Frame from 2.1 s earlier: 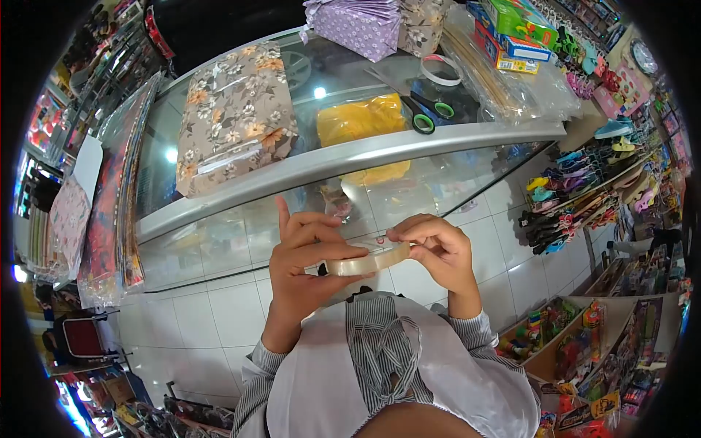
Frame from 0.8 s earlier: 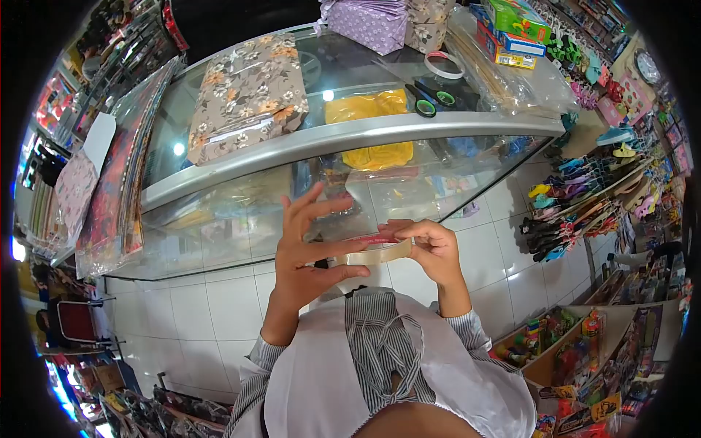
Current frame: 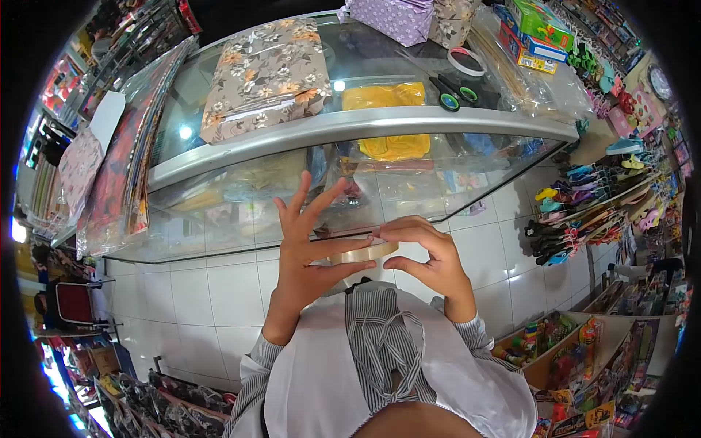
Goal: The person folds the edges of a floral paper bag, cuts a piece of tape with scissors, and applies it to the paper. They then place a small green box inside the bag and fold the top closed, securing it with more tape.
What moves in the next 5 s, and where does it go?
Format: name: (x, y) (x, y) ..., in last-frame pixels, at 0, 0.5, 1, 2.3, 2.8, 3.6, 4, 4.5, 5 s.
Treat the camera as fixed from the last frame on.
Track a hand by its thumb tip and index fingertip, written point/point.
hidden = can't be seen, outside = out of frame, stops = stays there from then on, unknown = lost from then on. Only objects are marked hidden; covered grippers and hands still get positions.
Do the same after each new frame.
clear tape roll with red core: (363, 251) (349, 252) (341, 256) (373, 254) (368, 264) (368, 275) (374, 273) (372, 261) (355, 254)
left hand: (369, 269)/(369, 243) (359, 269)/(357, 246) (352, 271)/(352, 248) (365, 285)/(362, 269) (344, 285)/(357, 274) (345, 302)/(351, 288) (364, 298)/(345, 287) (366, 290)/(353, 271) (373, 291)/(335, 202)
right hand: (388, 258)/(383, 238) (375, 256)/(366, 234) (366, 258)/(356, 238) (394, 291)/(389, 269) (392, 290)/(390, 269) (395, 286)/(400, 264) (400, 291)/(406, 273) (399, 282)/(403, 266) (366, 298)/(378, 277)

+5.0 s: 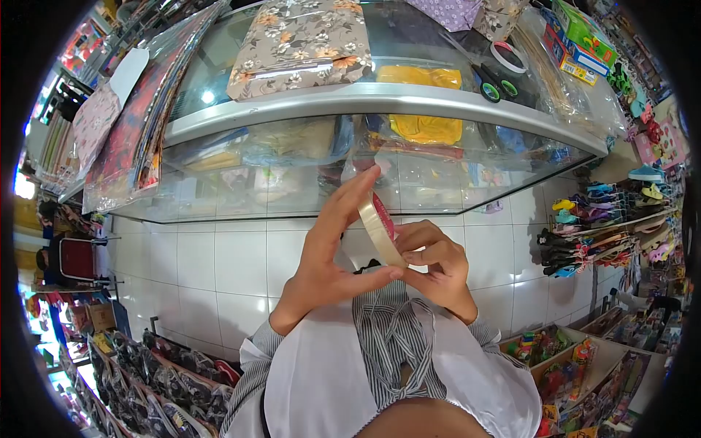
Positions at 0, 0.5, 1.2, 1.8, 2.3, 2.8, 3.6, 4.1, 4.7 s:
clear tape roll with red core: (381, 231) (391, 252) (404, 236) (401, 241) (398, 238) (401, 232) (411, 233) (411, 239) (411, 242)
left hand: (395, 273)/(368, 173) (389, 296)/(374, 207) (376, 262)/(400, 261) (370, 265)/(396, 271) (365, 265)/(399, 260) (367, 256)/(379, 238) (371, 250)/(364, 256) (367, 245)/(359, 256) (368, 250)/(363, 251)
right hand: (384, 281)/(402, 259) (384, 306)/(390, 214) (383, 276)/(403, 225) (382, 276)/(399, 234) (376, 274)/(394, 231) (378, 266)/(394, 221) (389, 267)/(404, 220) (390, 269)/(405, 218) (388, 278)/(408, 215)

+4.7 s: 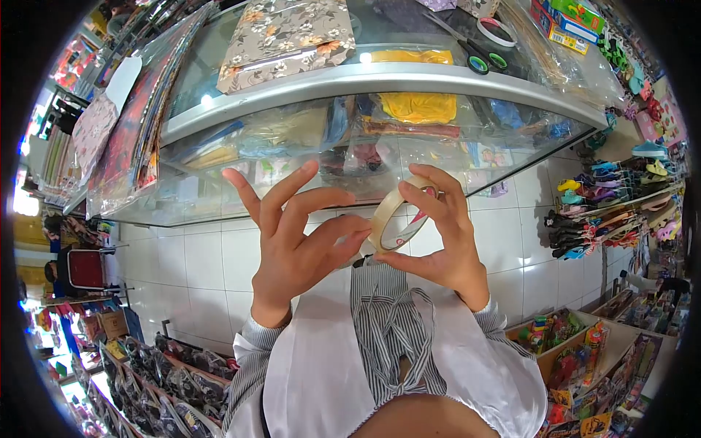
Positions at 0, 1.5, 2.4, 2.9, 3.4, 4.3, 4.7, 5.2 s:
clear tape roll with red core: (403, 216) (430, 185) (431, 193) (428, 158) (401, 42) (410, 36) stops
black and green scissors: (470, 47) (470, 47) (470, 47) (470, 47) (473, 48) (479, 49) (526, 78) (396, 115)
strip of clear tape: hidden hidden hidden hidden (362, 105) (364, 87) (359, 89) (354, 87)
left hand: (359, 227)/(353, 227) (388, 220)/(380, 197) (395, 203)/(394, 193) (361, 173)/(355, 172) (324, 144)/(323, 144) (336, 152)/(333, 122) (319, 146)/(320, 117) (303, 139)/(311, 114)
right hand: (383, 256)/(395, 186) (401, 223)/(445, 141) (405, 231)/(440, 147) (403, 185)/(428, 117) (423, 27)/(418, 22) (487, 70)/(489, 54) (520, 88)/(513, 79) (413, 149)/(387, 151)

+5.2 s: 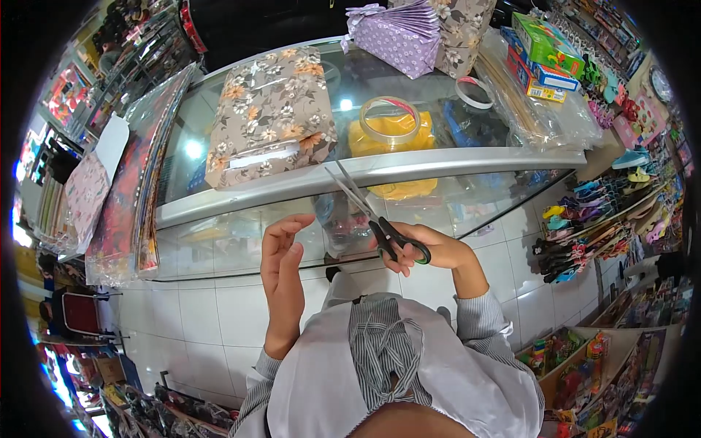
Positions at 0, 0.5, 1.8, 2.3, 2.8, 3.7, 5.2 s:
clear tape roll with red core: (390, 122) (390, 122) (390, 122) (390, 122) (404, 113) (424, 105) (424, 105)
black and green scissors: (379, 223) (372, 212) (411, 245) (481, 127) (478, 126) (471, 125) (471, 125)
strip of clear tape: (337, 195) (326, 194) (295, 189) hidden hidden (225, 166) (262, 158)
left hand: (295, 251)/(300, 226) (285, 241)/(290, 219) (257, 248)/(248, 206) (257, 240)/(247, 208) (206, 256)/(198, 224) (178, 197)/(178, 177) (234, 169)/(231, 163)
right hand: (396, 250)/(373, 246) (391, 238)/(367, 235) (424, 278)/(409, 254) (489, 146)/(489, 122) (429, 130)/(425, 120) (246, 168)/(241, 151) (293, 149)/(292, 140)

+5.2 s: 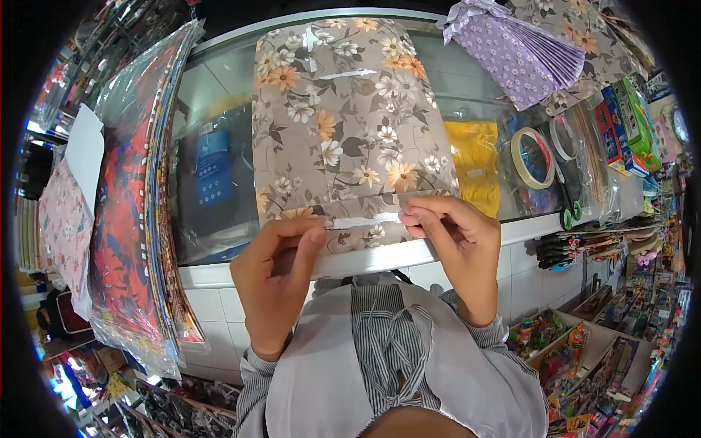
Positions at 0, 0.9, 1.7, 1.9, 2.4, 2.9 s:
left hand: (321, 236)/(311, 223) (323, 228)/(312, 228) (322, 225)/(303, 226) (313, 225)/(289, 218) (355, 281)/(335, 219) (351, 283)/(317, 220)
right hand: (414, 215)/(412, 200) (410, 227)/(415, 219) (410, 206)/(428, 175) (426, 207)/(444, 182) (386, 278)/(386, 219) (403, 263)/(416, 213)

